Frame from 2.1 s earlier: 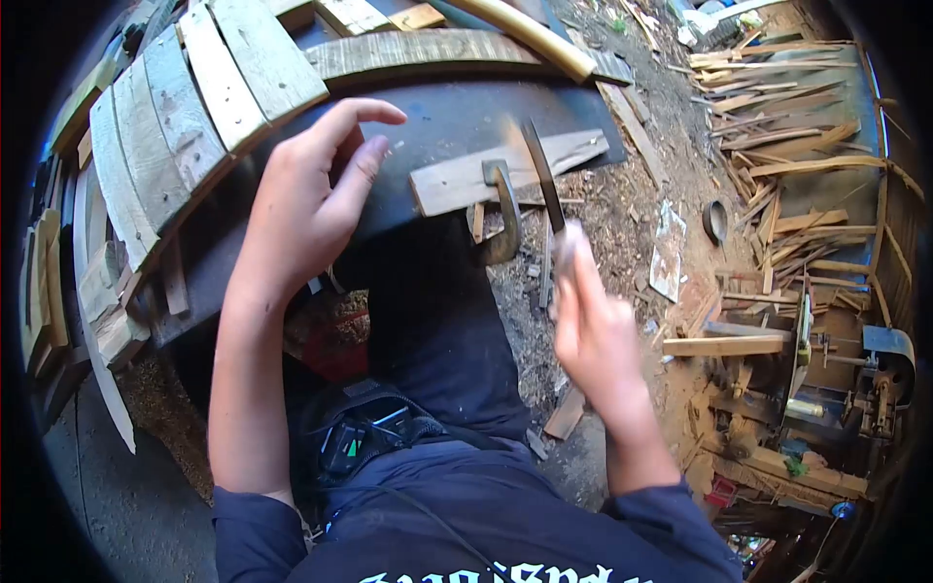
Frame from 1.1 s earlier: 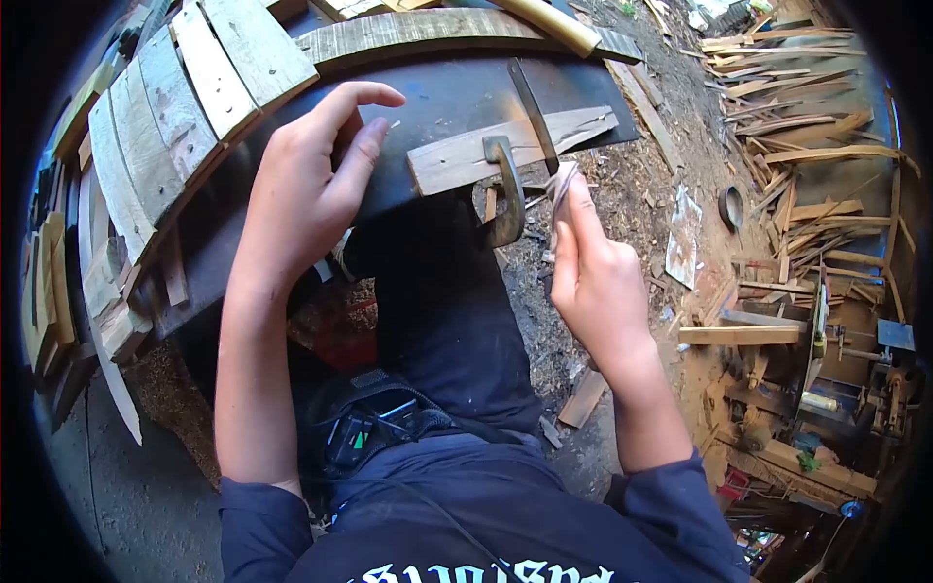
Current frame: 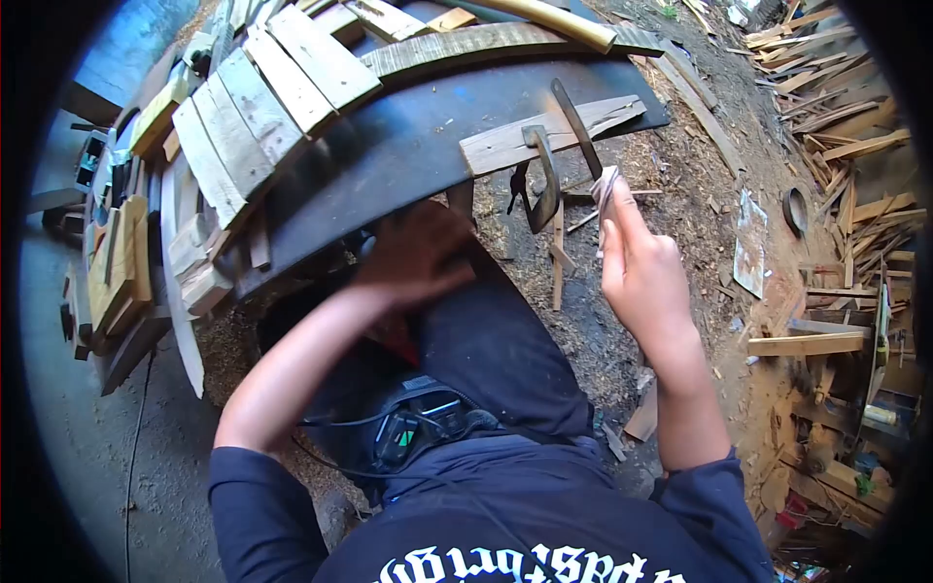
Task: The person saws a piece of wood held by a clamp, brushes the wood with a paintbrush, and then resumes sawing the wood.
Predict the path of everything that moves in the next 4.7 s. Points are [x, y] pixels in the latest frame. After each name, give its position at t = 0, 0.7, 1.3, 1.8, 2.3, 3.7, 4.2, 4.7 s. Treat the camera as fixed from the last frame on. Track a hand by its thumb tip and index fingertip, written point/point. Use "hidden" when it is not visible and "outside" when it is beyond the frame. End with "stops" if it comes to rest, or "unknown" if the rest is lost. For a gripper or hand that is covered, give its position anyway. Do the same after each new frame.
hacksaw blade with cloth-wrapped handle: [589, 152] [584, 141] [591, 166] [646, 232] hidden hidden hidden hidden
paintbrush with orange handle: hidden [102, 228] [102, 228] [102, 228] [102, 228] [130, 68] [599, 133] [595, 117]
left hand: [467, 276]/[469, 230] [461, 287]/[428, 298] [552, 211]/[518, 122] [283, 280]/[291, 263] [78, 282]/[80, 284] unknown
right hand: [606, 229]/[613, 176] [604, 216]/[611, 164] [610, 248]/[616, 192] [644, 287]/[651, 263] [528, 303]/[535, 303] [516, 326]/[523, 324] [530, 361]/[537, 356] [527, 356]/[533, 350]

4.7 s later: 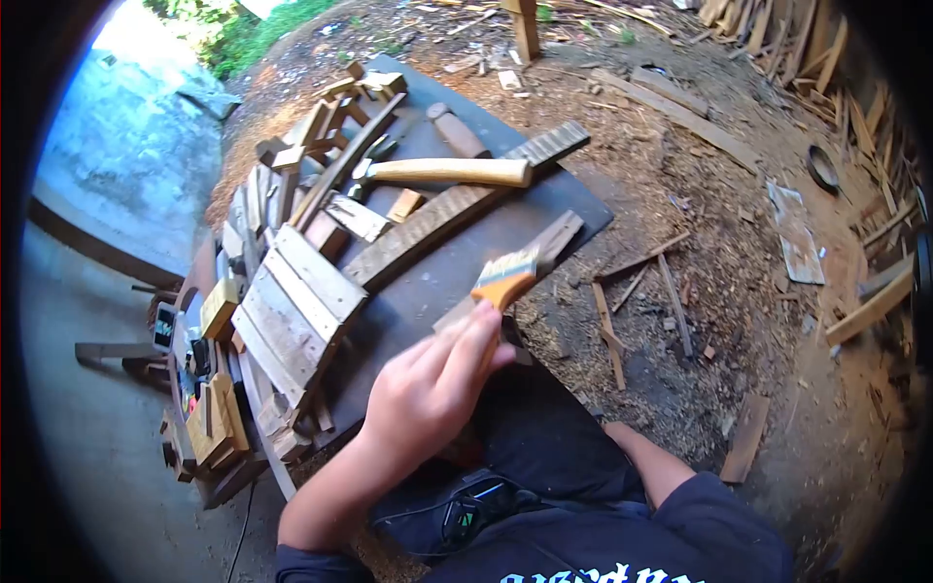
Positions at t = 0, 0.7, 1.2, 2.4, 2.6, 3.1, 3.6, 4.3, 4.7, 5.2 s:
paintbrush with orange handle: [499, 290] [366, 295] [499, 216] [551, 171] [603, 217] [371, 301] [515, 180] [383, 312] [399, 289] [419, 260]
left hand: [497, 351]/[484, 312] [359, 281]/[354, 284] [472, 161]/[469, 187] [529, 125]/[518, 158] [596, 158]/[582, 191] [315, 279]/[324, 276] [476, 141]/[486, 171] [343, 284]/[352, 288] [542, 138]/[534, 171] [376, 233]/[389, 259]
right hand: [591, 445]/[598, 437] [595, 446]/[604, 439] [597, 444]/[603, 437] [611, 446]/[617, 439] [608, 444]/[613, 436] [612, 449]/[619, 441] [606, 445]/[610, 437] [601, 437]/[606, 431] [614, 448]/[619, 436] [609, 441]/[613, 437]

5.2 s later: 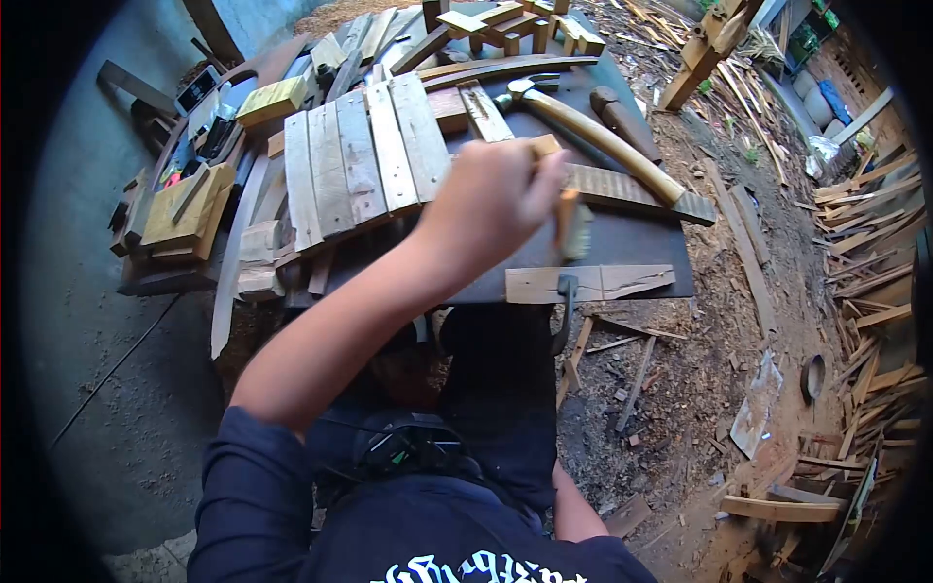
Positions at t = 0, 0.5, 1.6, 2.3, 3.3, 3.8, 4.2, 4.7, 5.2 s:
hacksaw blade with cloth-wrapped handle: hidden hidden [571, 445] [610, 329] [616, 293] [609, 334] [612, 337] [612, 303] [614, 299]
paintbrush with orange handle: [563, 211] [311, 272] [341, 309] [449, 264] [469, 263] stops
left hand: [564, 161]/[542, 189] [287, 250]/[292, 257] [370, 289]/[370, 304] [552, 308]/[552, 270] [551, 310]/[536, 282] [548, 308]/[534, 279] [548, 312]/[538, 279] stops
right hand: [521, 456]/[525, 456] [515, 449]/[519, 448] [571, 453]/[574, 452] [600, 402]/[626, 351] [612, 368]/[627, 324] [602, 396]/[618, 349] [614, 399]/[628, 350] [615, 368]/[631, 320] [613, 371]/[628, 325]

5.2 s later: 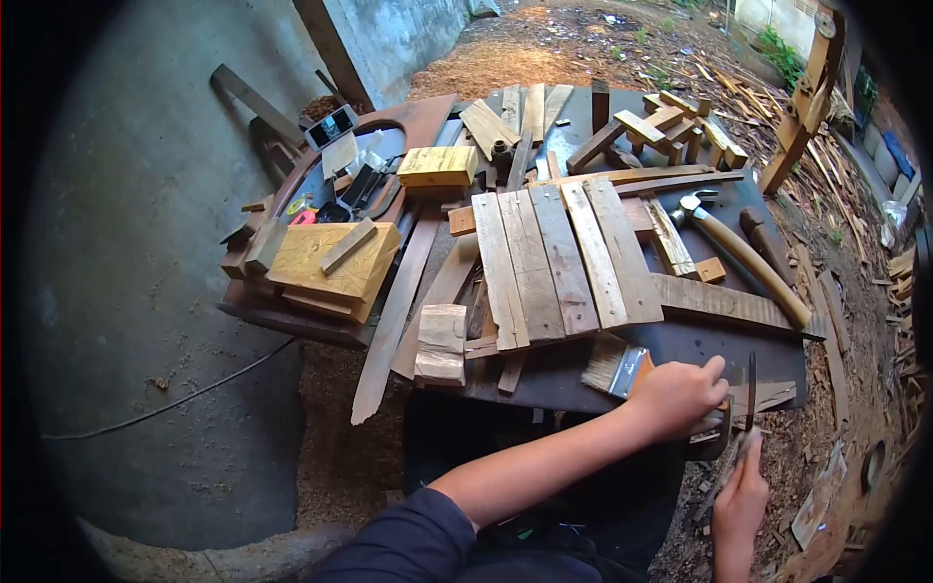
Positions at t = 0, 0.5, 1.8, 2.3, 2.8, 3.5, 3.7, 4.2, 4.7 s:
hacksaw blade with cloth-wrapped handle: [751, 411] [746, 445] [747, 414] [744, 445] [752, 406] [751, 398] [748, 436] [752, 403] [750, 431]
right hand: [741, 471]/[758, 433] [732, 490]/[752, 457] [729, 471]/[748, 438] [729, 495]/[751, 459] [746, 465]/[760, 431] [746, 452]/[761, 417] [736, 493]/[757, 452] [746, 459]/[758, 426] [742, 485]/[759, 450]

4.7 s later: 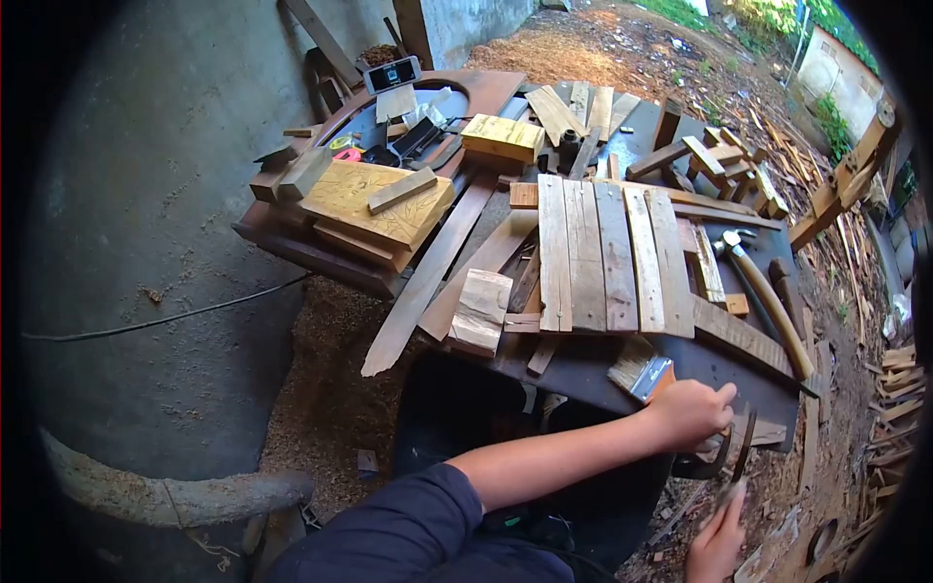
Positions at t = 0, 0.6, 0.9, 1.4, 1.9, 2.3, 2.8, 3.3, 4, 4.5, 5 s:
hacksaw blade with cloth-wrapped handle: [741, 462] [749, 429] [745, 443] [741, 450] [735, 470] [739, 460] [748, 434] [733, 472] [737, 470] [750, 427] [741, 459]
left hand: [702, 440]/[707, 418] [703, 437]/[708, 419] [707, 437]/[707, 419] [708, 440]/[709, 419] [712, 444]/[723, 410] [706, 445]/[715, 413] [705, 446]/[714, 415] [710, 442]/[723, 410] stops
right hand: [723, 511]/[745, 482] [735, 476]/[754, 444] [726, 493]/[744, 463] [717, 498]/[741, 469] [710, 517]/[738, 484] [716, 508]/[740, 478] [727, 483]/[750, 452] [707, 521]/[738, 488] [716, 517]/[745, 483] [735, 471]/[752, 443] [721, 506]/[747, 470]

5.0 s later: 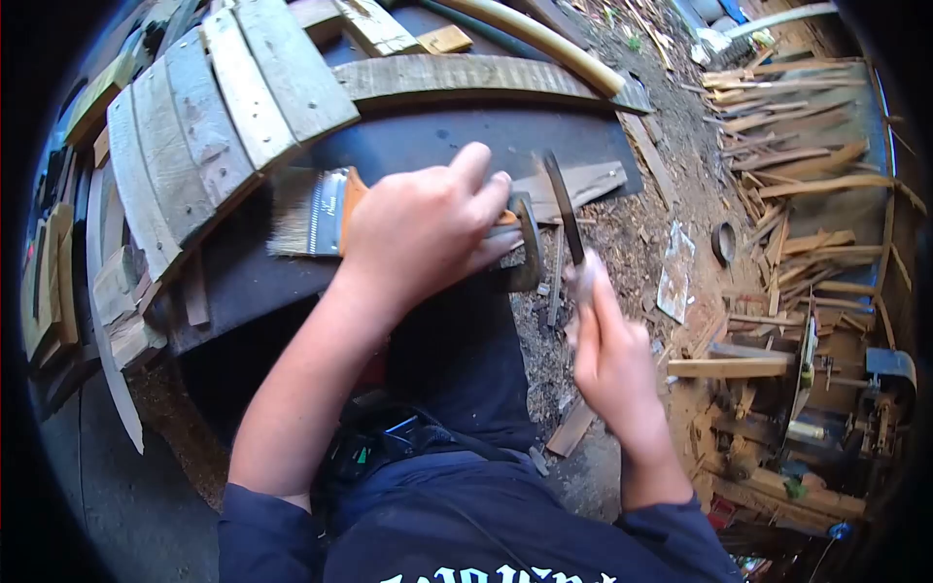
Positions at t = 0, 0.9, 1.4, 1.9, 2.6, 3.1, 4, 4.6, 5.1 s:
hacksaw blade with cloth-wrapped handle: [573, 236] [560, 189] [570, 221] [575, 229] [574, 230] [565, 220] [575, 215] [578, 249] [565, 203]
paintbrush with orange handle: [351, 210] [360, 205] [363, 201] [369, 195] [351, 208] stops
left hand: [500, 230]/[499, 180] [502, 232]/[474, 204] [485, 223]/[466, 214] [485, 218]/[467, 210] [502, 230]/[499, 184] stops
right hand: [584, 311]/[593, 248] [577, 253]/[572, 203] [582, 290]/[583, 237] [585, 293]/[588, 246] [579, 304]/[591, 247] [563, 295]/[582, 243] [591, 289]/[596, 241] [579, 314]/[586, 311] [571, 270]/[576, 270]

